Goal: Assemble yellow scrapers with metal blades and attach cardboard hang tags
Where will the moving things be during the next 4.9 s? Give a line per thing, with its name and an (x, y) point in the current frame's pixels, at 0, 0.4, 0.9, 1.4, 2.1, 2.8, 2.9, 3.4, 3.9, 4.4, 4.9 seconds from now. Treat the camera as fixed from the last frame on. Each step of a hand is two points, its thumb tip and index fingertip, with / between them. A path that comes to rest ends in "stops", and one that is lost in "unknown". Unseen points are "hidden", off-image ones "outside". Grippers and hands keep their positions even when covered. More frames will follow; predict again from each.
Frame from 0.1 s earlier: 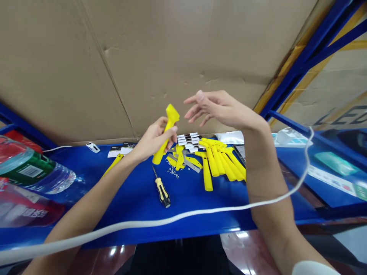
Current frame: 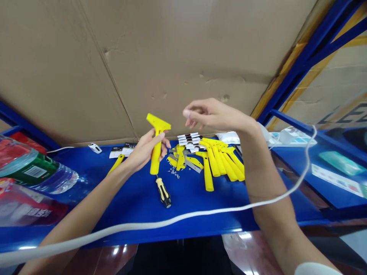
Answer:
yellow scraper handle: (157, 145) (146, 165) (144, 170) (145, 173) (147, 182) (146, 186) (146, 187) (142, 186) (145, 185) (148, 188) (147, 187)
metal scraper blade: (192, 166) (192, 166) (192, 166) (193, 162) (164, 153) (158, 164) (157, 165) (150, 160) (153, 160) (158, 163) (159, 165)
yellow plastic clamp plate: hidden hidden hidden hidden hidden hidden hidden (179, 162) (177, 159) (172, 145) (159, 159)
left hand: (168, 133)/(167, 132) (153, 149)/(153, 156) (153, 152)/(151, 160) (153, 154)/(153, 161) (162, 163)/(162, 162) (163, 161)/(167, 166) (164, 162)/(167, 166) (158, 155)/(158, 162) (158, 156)/(159, 161) (162, 160)/(165, 165) (161, 160)/(166, 163)
right hand: (181, 113)/(183, 120) (187, 171)/(191, 161) (187, 164)/(190, 157) (187, 163)/(189, 157) (158, 150)/(167, 149) (153, 159)/(168, 160) (152, 161)/(167, 162) (176, 157)/(178, 155) (177, 159)/(178, 158) (175, 145)/(179, 140) (163, 158)/(170, 154)

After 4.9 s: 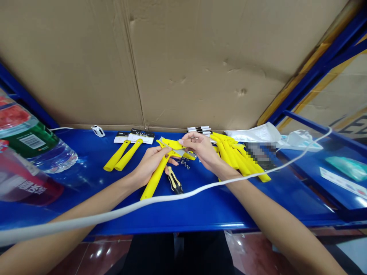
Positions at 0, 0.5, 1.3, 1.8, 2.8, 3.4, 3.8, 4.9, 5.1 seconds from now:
yellow scraper handle: (158, 173) (158, 171) (160, 174) (163, 176) (166, 170) (164, 171) (165, 172) (161, 175) (162, 175)
metal scraper blade: (173, 150) (171, 147) (171, 143) (174, 142) (180, 140) (181, 141) (181, 141) (177, 146) (177, 146)
left hand: (173, 147)/(177, 151) (170, 149)/(176, 148) (178, 149)/(181, 150) (179, 149)/(182, 149) (183, 149)/(178, 166) (185, 151)/(178, 167) (184, 151)/(178, 169) (177, 150)/(179, 161) (177, 151)/(179, 162)
right hand: (177, 143)/(184, 141) (176, 146)/(175, 149) (173, 146)/(173, 146) (176, 146)/(178, 148) (178, 144)/(178, 142) (179, 142)/(177, 142) (178, 141)/(177, 142) (186, 166)/(187, 167) (187, 166)/(187, 168)

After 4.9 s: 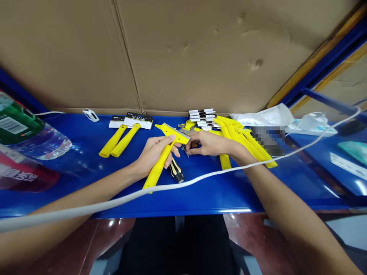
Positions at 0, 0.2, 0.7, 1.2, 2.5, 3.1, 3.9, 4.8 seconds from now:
metal scraper blade: (177, 131) (177, 131) hidden hidden (176, 134) hidden hidden (189, 150)
yellow plastic clamp plate: (174, 135) (175, 136) (173, 137) (170, 137) (175, 138) (176, 139) (180, 148) (184, 148)
left hand: (178, 135)/(179, 147) (177, 136)/(179, 148) (176, 137)/(178, 148) (178, 138)/(179, 150) (176, 138)/(180, 148) (176, 139)/(180, 149) (185, 150)/(180, 164) (186, 150)/(182, 160)
right hand: (187, 152)/(188, 154) (188, 152)/(188, 154) (186, 131)/(185, 134) (177, 143)/(180, 144) (189, 145)/(188, 145) (188, 143)/(188, 144) (176, 141)/(177, 142) (176, 140)/(177, 139)

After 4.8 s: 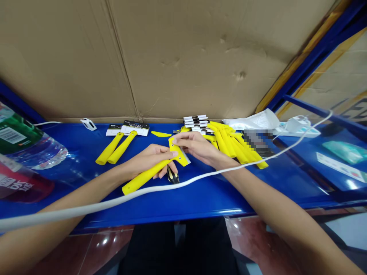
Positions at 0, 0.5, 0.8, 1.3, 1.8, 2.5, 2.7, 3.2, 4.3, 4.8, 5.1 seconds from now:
yellow scraper handle: (154, 170) (165, 152) (165, 153) (162, 148) (161, 144) (148, 157) (147, 159) (147, 160) (151, 158) stops
metal scraper blade: (184, 154) (187, 148) (186, 148) (181, 142) (177, 133) (173, 130) (175, 132) (175, 132) (167, 128) (167, 129) (172, 132)
yellow plastic clamp plate: (179, 152) (182, 148) (181, 147) (176, 142) (174, 136) (171, 135) (172, 137) (172, 137) (167, 133) (168, 134) (170, 136)
left hand: (181, 153)/(177, 164) (169, 157)/(183, 152) (168, 158)/(181, 152) (162, 153)/(177, 148) (165, 149)/(175, 142) (163, 144)/(160, 134) (162, 148)/(161, 136) (162, 149)/(162, 137) (166, 142)/(162, 133) (168, 143)/(163, 135) (169, 145)/(165, 136)
right hand: (171, 145)/(173, 143) (176, 135)/(176, 135) (176, 136)/(178, 134) (175, 138)/(175, 130) (177, 131)/(176, 127) (182, 164)/(182, 164) (182, 160)/(182, 159) (182, 153)/(181, 154) (179, 134)/(177, 137) (174, 141)/(177, 139) (175, 145)/(176, 137)

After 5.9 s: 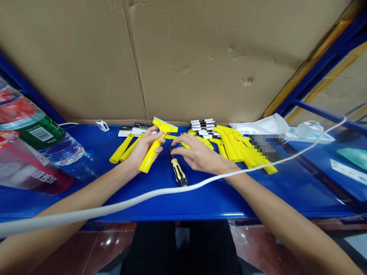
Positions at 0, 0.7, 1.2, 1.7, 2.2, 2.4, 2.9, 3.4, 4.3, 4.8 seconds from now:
yellow scraper handle: (153, 150) (153, 148) (156, 153) (157, 154) (157, 154) (157, 154) (156, 156) stops
metal scraper blade: (166, 123) (165, 123) (168, 127) (169, 129) (169, 129) (169, 130) stops
yellow plastic clamp plate: (165, 127) (163, 127) (167, 131) (168, 133) (168, 133) stops
black and cream screwdriver: (178, 170) (189, 137) (201, 124) (201, 124) (200, 125) (200, 125) (198, 125) (201, 127) stops
left hand: (165, 134)/(160, 126) (164, 134)/(159, 126) (168, 138)/(161, 131) (170, 140)/(165, 132) (169, 140)/(164, 133) (169, 140)/(164, 133) (170, 140)/(164, 134) stops
right hand: (183, 152)/(171, 155) (187, 141)/(185, 128) (194, 125)/(208, 111) (193, 126)/(207, 113) (192, 128)/(205, 113) (191, 129)/(204, 113) (194, 127)/(204, 108) (196, 125)/(205, 114) stops

